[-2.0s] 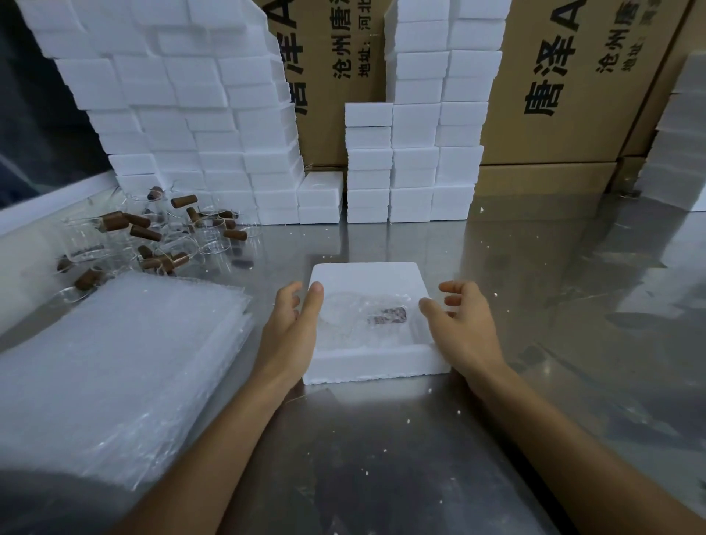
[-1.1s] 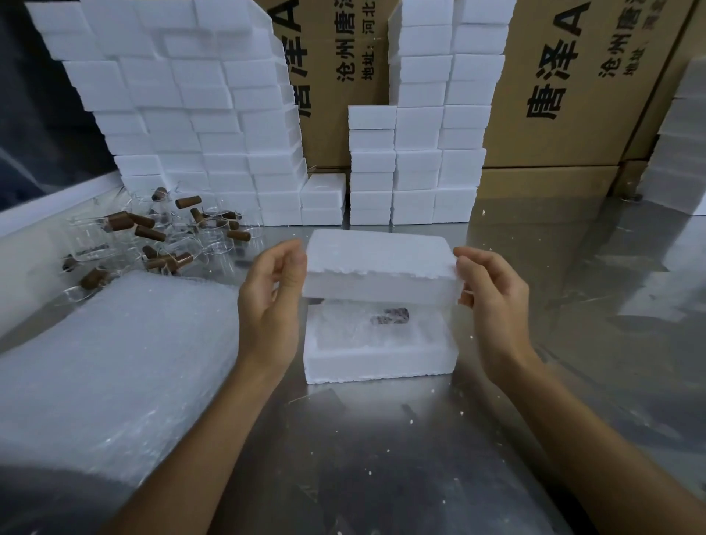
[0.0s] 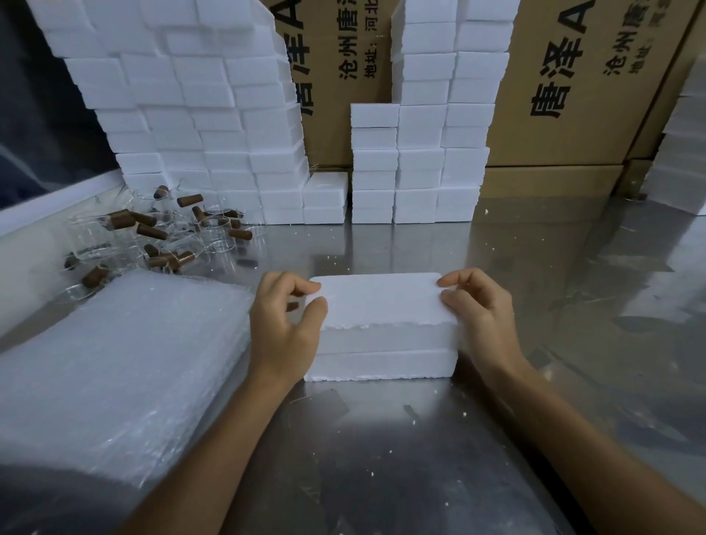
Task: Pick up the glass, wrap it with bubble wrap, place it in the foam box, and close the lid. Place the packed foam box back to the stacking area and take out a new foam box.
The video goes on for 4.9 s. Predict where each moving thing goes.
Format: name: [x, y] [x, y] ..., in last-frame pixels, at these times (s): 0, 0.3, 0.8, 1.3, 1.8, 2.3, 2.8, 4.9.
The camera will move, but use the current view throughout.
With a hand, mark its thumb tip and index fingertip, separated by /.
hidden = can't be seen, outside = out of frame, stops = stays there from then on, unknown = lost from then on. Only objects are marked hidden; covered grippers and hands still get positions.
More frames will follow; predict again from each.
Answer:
white foam box lid: [382, 309] [380, 307] [379, 307] [373, 308] [375, 310] [371, 303] [370, 289] hidden
white foam box base: [381, 364] [378, 365] [377, 363] [377, 364] [377, 366] [370, 358] [367, 338] hidden
left hand: [321, 297]/[320, 296] [347, 322]/[328, 289] [336, 360]/[328, 288] [326, 359]/[318, 293] [326, 360]/[320, 289] [333, 349]/[316, 274] [336, 273]/[313, 279] unknown
right hand: [445, 296]/[439, 292] [402, 320]/[414, 284] [410, 351]/[416, 284] [414, 354]/[413, 285] [428, 358]/[416, 290] [421, 355]/[416, 290] [411, 346]/[416, 284] unknown

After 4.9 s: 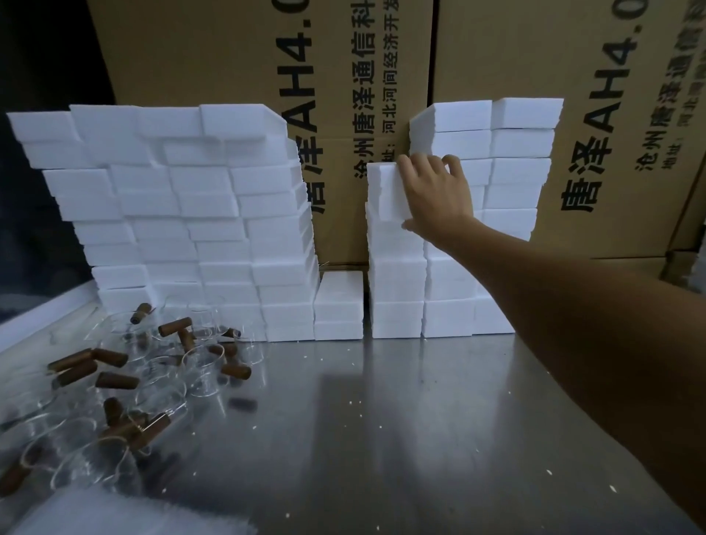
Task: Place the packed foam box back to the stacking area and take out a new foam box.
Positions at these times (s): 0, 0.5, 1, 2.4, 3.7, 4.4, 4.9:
white foam box lid: [339, 298] [339, 298] [339, 298] hidden outside outside outside
white foam box base: [339, 330] [339, 330] [339, 330] hidden outside outside outside

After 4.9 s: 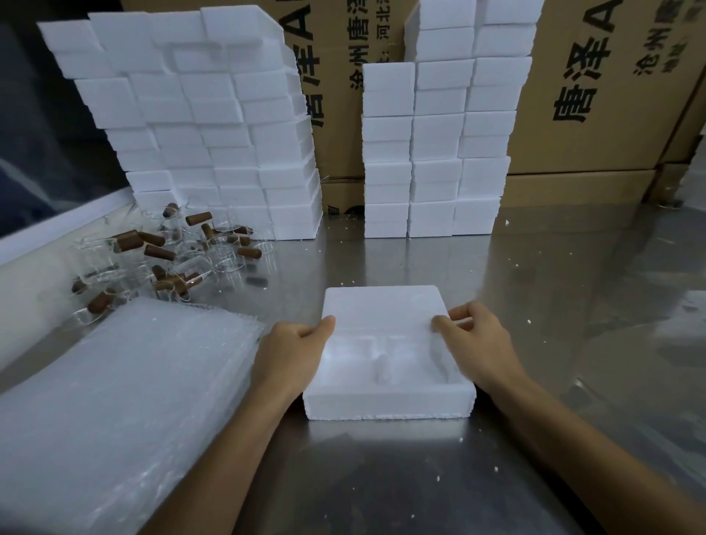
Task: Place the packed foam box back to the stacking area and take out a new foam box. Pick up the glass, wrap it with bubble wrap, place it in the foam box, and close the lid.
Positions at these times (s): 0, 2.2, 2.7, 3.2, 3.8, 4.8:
glass cup with wooden handle: hidden [201, 265] [224, 264] [264, 263] [354, 273] [336, 284]
right hand: [437, 317]/[444, 322] [189, 274]/[201, 245] [215, 268]/[220, 239] [266, 247]/[270, 227] [369, 233]/[360, 260] [342, 271]/[352, 282]

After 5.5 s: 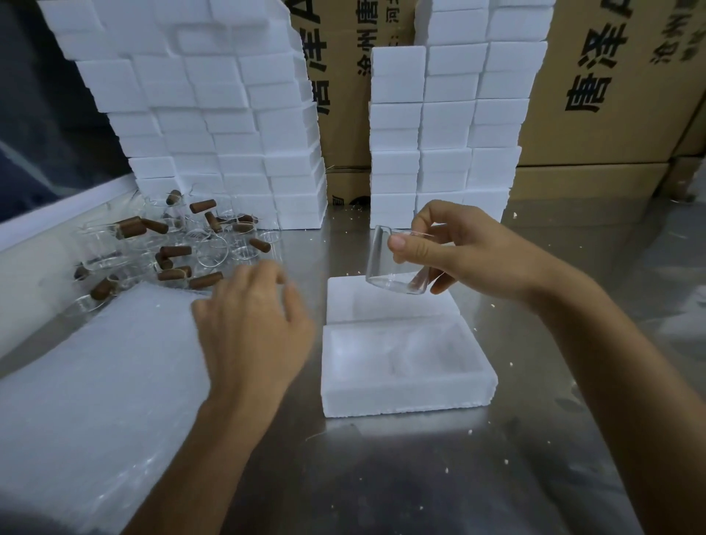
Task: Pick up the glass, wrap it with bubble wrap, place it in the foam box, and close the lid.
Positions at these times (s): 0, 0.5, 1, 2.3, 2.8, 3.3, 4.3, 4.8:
glass cup with wooden handle: [398, 260] [395, 262] [401, 253] [318, 277] [339, 287] [364, 273] [344, 287] [331, 296]
bubble wrap sheet: [110, 392] [119, 383] [284, 267] [316, 241] [321, 240] [330, 250] [353, 302] [354, 307]
left hand: [286, 280]/[281, 280] [206, 319]/[199, 320] [277, 280]/[308, 240] [320, 305]/[314, 263] [327, 317]/[313, 217] [355, 339]/[374, 239] [301, 268]/[311, 258] [337, 283]/[304, 251]
right hand: [390, 241]/[411, 247] [386, 243]/[392, 241] [394, 231]/[397, 227] [328, 227]/[294, 265] [319, 265]/[331, 258] [350, 280]/[341, 258] unknown

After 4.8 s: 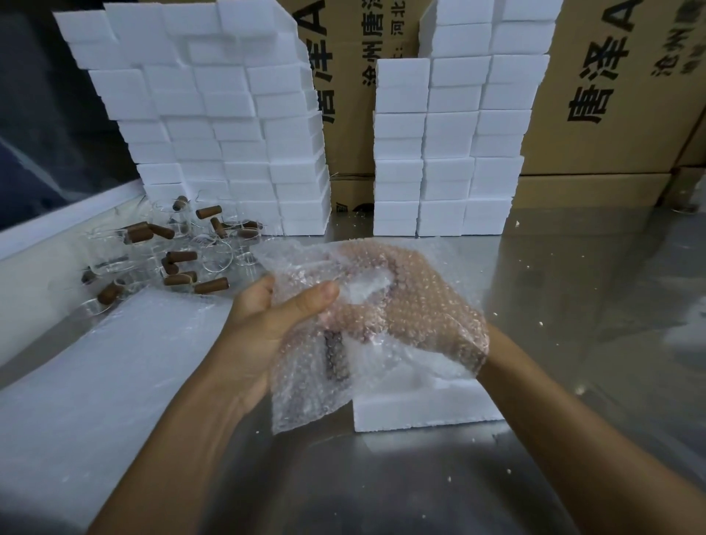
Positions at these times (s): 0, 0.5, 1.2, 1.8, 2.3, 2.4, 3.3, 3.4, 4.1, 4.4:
glass cup with wooden handle: [336, 303] [313, 302] [313, 311] [344, 312] [331, 308] [329, 308] [370, 318] [370, 316] [384, 309] [378, 309]
bubble wrap sheet: [359, 314] [329, 291] [321, 264] [355, 250] [316, 281] [316, 286] [361, 313] [362, 312] [383, 309] [378, 307]
left hand: [343, 292]/[309, 258] [314, 272]/[305, 254] [297, 260]/[282, 254] [371, 280]/[365, 261] [346, 276]/[354, 250] [345, 283]/[352, 255] [312, 288]/[307, 265] [316, 293]/[308, 280] [378, 285]/[382, 315] [409, 339]/[402, 333]

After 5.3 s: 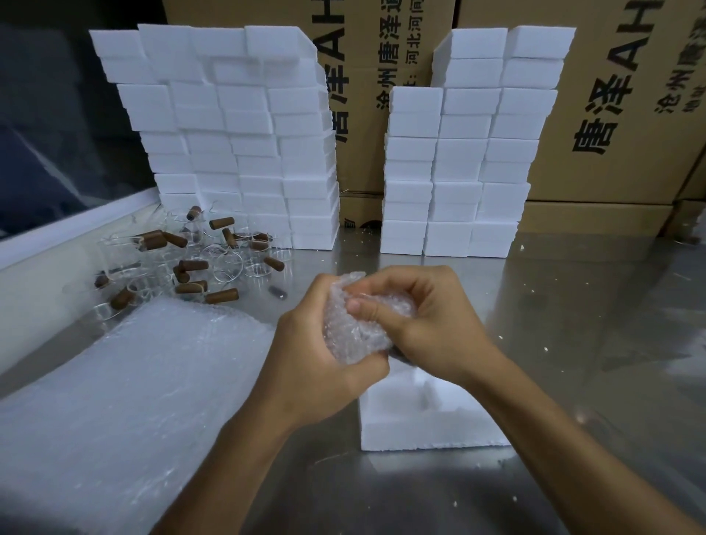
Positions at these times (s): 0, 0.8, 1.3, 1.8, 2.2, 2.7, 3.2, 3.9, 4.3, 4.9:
glass cup with wooden handle: [356, 320] [329, 322] [354, 322] [379, 318] [377, 316] [369, 315] [382, 326] [401, 339] [404, 370] [386, 358]
bubble wrap sheet: [356, 318] [329, 320] [352, 319] [382, 317] [378, 313] [369, 315] [382, 326] [403, 338] [406, 369] [390, 357]
left hand: [390, 352]/[368, 294] [360, 304]/[323, 316] [325, 280]/[367, 304] [357, 296]/[380, 291] [364, 332]/[374, 291] [376, 364]/[362, 280] [389, 373]/[378, 284] [414, 383]/[387, 311] [429, 400]/[406, 339] [412, 383]/[364, 304]
right hand: [347, 306]/[345, 299] [326, 332]/[329, 287] [345, 359]/[343, 324] [373, 331]/[349, 303] [367, 344]/[354, 298] [354, 363]/[357, 306] [380, 370]/[370, 318] [433, 325]/[431, 308] [443, 372]/[443, 359] [434, 356]/[436, 343]

